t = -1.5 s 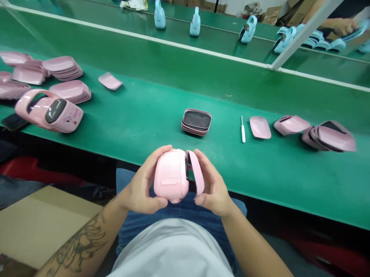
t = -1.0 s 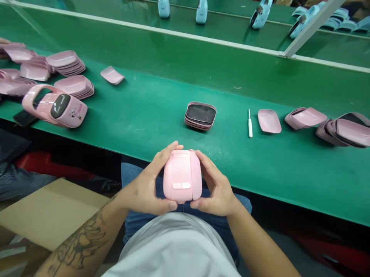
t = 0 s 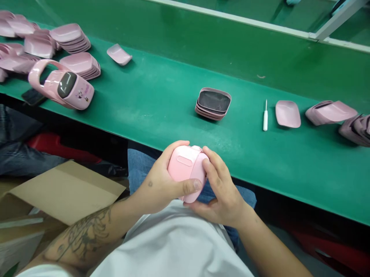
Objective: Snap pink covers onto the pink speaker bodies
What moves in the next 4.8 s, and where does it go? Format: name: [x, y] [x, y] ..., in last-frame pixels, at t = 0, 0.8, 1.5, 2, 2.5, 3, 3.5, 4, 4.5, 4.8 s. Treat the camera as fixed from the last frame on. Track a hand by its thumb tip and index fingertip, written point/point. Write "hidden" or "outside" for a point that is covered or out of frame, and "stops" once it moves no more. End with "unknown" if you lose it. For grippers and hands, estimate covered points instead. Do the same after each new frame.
pink speaker body with handle: [185, 170] [187, 169] [189, 164] [190, 163] [185, 170] [184, 171] [185, 149] [200, 158] stops
left hand: [203, 185]/[188, 146] [202, 187]/[190, 147] [206, 168]/[193, 141] [207, 167]/[193, 141] [205, 179]/[192, 148] [200, 177]/[191, 149] [170, 153]/[168, 125] [189, 163]/[190, 134] [186, 165]/[185, 135] [184, 167]/[183, 137]
right hand: [185, 202]/[205, 159] [186, 203]/[208, 165] [188, 202]/[207, 148] [188, 201]/[206, 149] [185, 202]/[206, 163] [183, 204]/[201, 163] [214, 167]/[185, 152] [222, 174]/[210, 145] [213, 182]/[206, 145] [214, 184]/[207, 144]

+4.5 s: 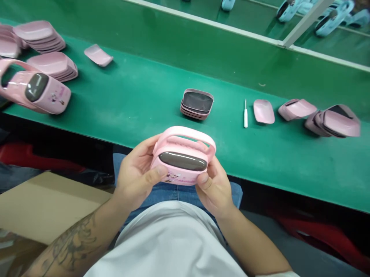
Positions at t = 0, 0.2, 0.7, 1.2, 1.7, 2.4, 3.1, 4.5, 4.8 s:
pink speaker body with handle: [183, 158] [185, 157] hidden [192, 126] hidden hidden hidden [252, 15] [259, 28]
left hand: [170, 164]/[170, 135] [168, 166]/[168, 137] [171, 140]/[179, 128] [152, 120]/[184, 117] [149, 94]/[185, 112] [161, 101]/[196, 114] [169, 98]/[202, 120] [171, 57]/[170, 60] [188, 79]/[188, 82]
right hand: [197, 178]/[192, 144] [197, 180]/[193, 143] [227, 149]/[200, 135] unknown

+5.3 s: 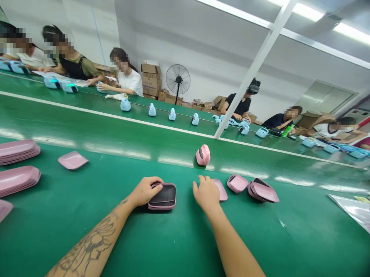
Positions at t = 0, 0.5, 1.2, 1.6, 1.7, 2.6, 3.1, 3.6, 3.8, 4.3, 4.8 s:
small white screwdriver: hidden hidden [195, 184] [198, 181] [203, 181] [204, 187] [199, 188] stops
left hand: [162, 186]/[165, 187] [174, 184]/[173, 190] [170, 188]/[172, 188] stops
right hand: [196, 183]/[197, 179] [196, 188]/[200, 184] [197, 185]/[196, 178] [197, 181]/[200, 178] [199, 179]/[201, 178] [197, 178]/[194, 179] [192, 181]/[189, 182] stops

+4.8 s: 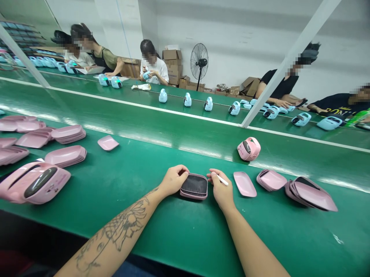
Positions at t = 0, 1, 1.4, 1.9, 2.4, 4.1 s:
left hand: [187, 173]/[188, 175] [178, 165]/[181, 163] [93, 147]/[85, 143] [85, 150]/[79, 148] [78, 144]/[71, 140] [90, 154]/[82, 149]

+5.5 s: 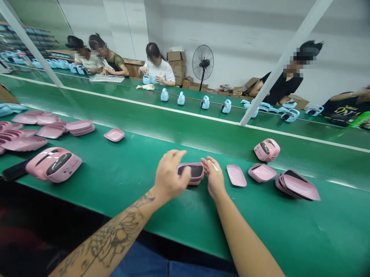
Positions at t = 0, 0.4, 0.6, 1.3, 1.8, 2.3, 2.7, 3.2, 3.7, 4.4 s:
small white screwdriver: [214, 166] [206, 165] hidden hidden hidden [205, 162] [205, 166] [216, 169] [227, 163] [185, 232]
pink speaker body with handle: [55, 165] [55, 165] [55, 165] [55, 165] [55, 165] [55, 165] [55, 165] [55, 165] [57, 166] [154, 199]
left hand: [191, 167]/[188, 153] [182, 162]/[187, 159] [182, 160]/[186, 155] [178, 162]/[185, 158] [176, 162]/[183, 157] [181, 165]/[185, 159] [187, 170]/[186, 161] [177, 167]/[172, 154] [59, 166]/[54, 159] [139, 196]/[155, 187]
right hand: [209, 158]/[206, 157] [203, 160]/[201, 157] [204, 161]/[201, 158] [203, 162]/[200, 158] [206, 162]/[201, 159] [208, 161]/[202, 158] [203, 164]/[203, 160] [218, 162]/[211, 159] [224, 159]/[226, 154] outside/[184, 212]

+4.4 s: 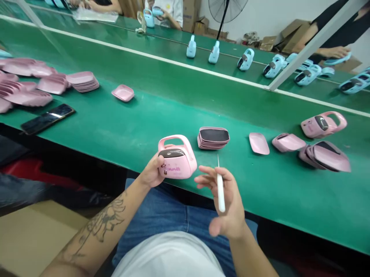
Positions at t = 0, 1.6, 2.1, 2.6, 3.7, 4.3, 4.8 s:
small white screwdriver: [220, 187] [224, 203] [223, 176] [220, 169] [189, 203] [185, 203] [183, 199]
left hand: [163, 154]/[175, 148] [162, 155]/[173, 152] [162, 156]/[173, 153] [163, 153]/[173, 149] [176, 146]/[174, 144] stops
right hand: [211, 233]/[215, 170] [207, 182]/[196, 184] [212, 161]/[201, 173] [213, 157]/[204, 168] [180, 193]/[172, 187] [179, 192]/[169, 186] [178, 189]/[170, 180]

